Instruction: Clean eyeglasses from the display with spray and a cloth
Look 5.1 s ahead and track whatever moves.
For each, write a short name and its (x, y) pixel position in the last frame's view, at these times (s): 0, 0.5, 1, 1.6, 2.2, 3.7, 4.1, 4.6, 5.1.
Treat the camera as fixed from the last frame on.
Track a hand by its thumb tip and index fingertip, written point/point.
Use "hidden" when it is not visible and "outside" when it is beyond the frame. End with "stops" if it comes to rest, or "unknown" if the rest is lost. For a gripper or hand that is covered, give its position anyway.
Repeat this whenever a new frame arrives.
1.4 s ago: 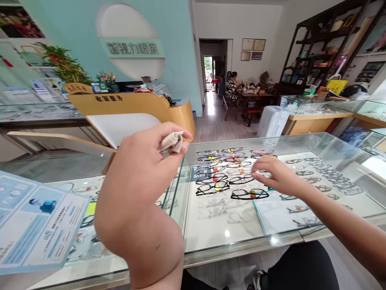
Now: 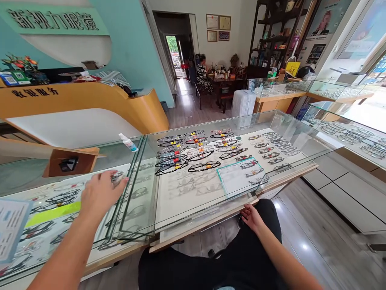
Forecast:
beige cleaning cloth: (117, 176) (106, 191) stops
white drawer with wooden front: (205, 223) (211, 227) (226, 221) stops
dark-framed glasses with yellow tag: (232, 152) (232, 152) (234, 150) (255, 187) (238, 187) (240, 184) stops
left hand: (129, 174)/(122, 176) (215, 153)/(213, 153) (233, 152)/(230, 153) (253, 188)/(249, 190) (238, 189)/(234, 189) (239, 188)/(236, 190) (241, 187)/(235, 185) (241, 185)/(235, 184) (273, 224)/(251, 226)
right hand: (243, 204)/(246, 207) (252, 224)/(253, 226) (290, 172)/(287, 170) (263, 149)/(265, 144) stops

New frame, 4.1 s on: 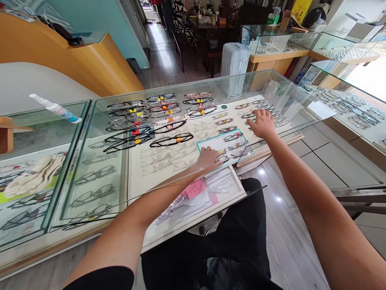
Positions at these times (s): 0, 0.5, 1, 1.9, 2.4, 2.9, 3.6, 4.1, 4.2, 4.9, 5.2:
dark reddish-framed glasses: (201, 112) (201, 112) (201, 112) (207, 110) (235, 189) (211, 145) stops
left hand: (222, 162)/(216, 160) (222, 160)/(216, 158) (245, 204)/(221, 205) (211, 121)/(206, 118) (237, 205)/(232, 192) (218, 154)/(212, 148) (222, 151)/(215, 148) (226, 167)/(224, 165) (231, 184)/(229, 184) (200, 106)/(198, 107) (201, 106)/(198, 106)

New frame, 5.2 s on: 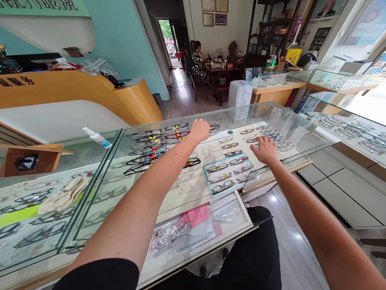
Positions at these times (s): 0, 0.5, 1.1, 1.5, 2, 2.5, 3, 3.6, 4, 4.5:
brown-framed glasses with yellow tag: (210, 129) (210, 128) (210, 129) (247, 177) (233, 194) (206, 157) (210, 152) (212, 153) (211, 151) (210, 150)
left hand: (210, 133)/(207, 134) (209, 132)/(206, 134) (209, 132)/(207, 136) (235, 179)/(234, 185) (226, 197)/(230, 193) (204, 163)/(207, 160) (210, 156)/(212, 157) (212, 156)/(214, 157) (216, 157)/(217, 157) (213, 155)/(212, 155)

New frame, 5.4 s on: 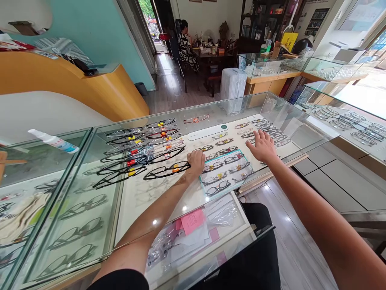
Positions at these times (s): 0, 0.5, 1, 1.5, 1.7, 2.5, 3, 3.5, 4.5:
pink-framed glasses: (195, 119) (195, 119) (195, 119) (199, 118) (201, 116) (233, 216) (201, 153) (201, 141) (199, 141)
left hand: (204, 156)/(205, 160) (239, 258)/(208, 255) (201, 138)/(200, 143) (199, 124)/(199, 126) (201, 121)/(203, 124) (222, 230)/(232, 219) (204, 161)/(205, 155) (205, 146)/(204, 146) (216, 165)/(216, 170)

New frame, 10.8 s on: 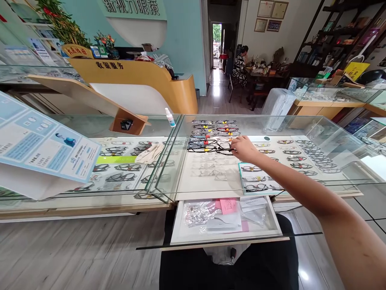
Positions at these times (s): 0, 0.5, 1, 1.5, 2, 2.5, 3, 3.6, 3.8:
black glasses with orange tags: (227, 150) (224, 218) (227, 186) (225, 183) (226, 188) stops
right hand: (233, 150)/(232, 154) (233, 219)/(232, 220) (231, 187)/(230, 188) (230, 186)/(228, 185) (231, 190)/(229, 188) (230, 187)/(228, 183) (229, 187)/(228, 181) (231, 191)/(230, 187) (231, 191)/(230, 188)

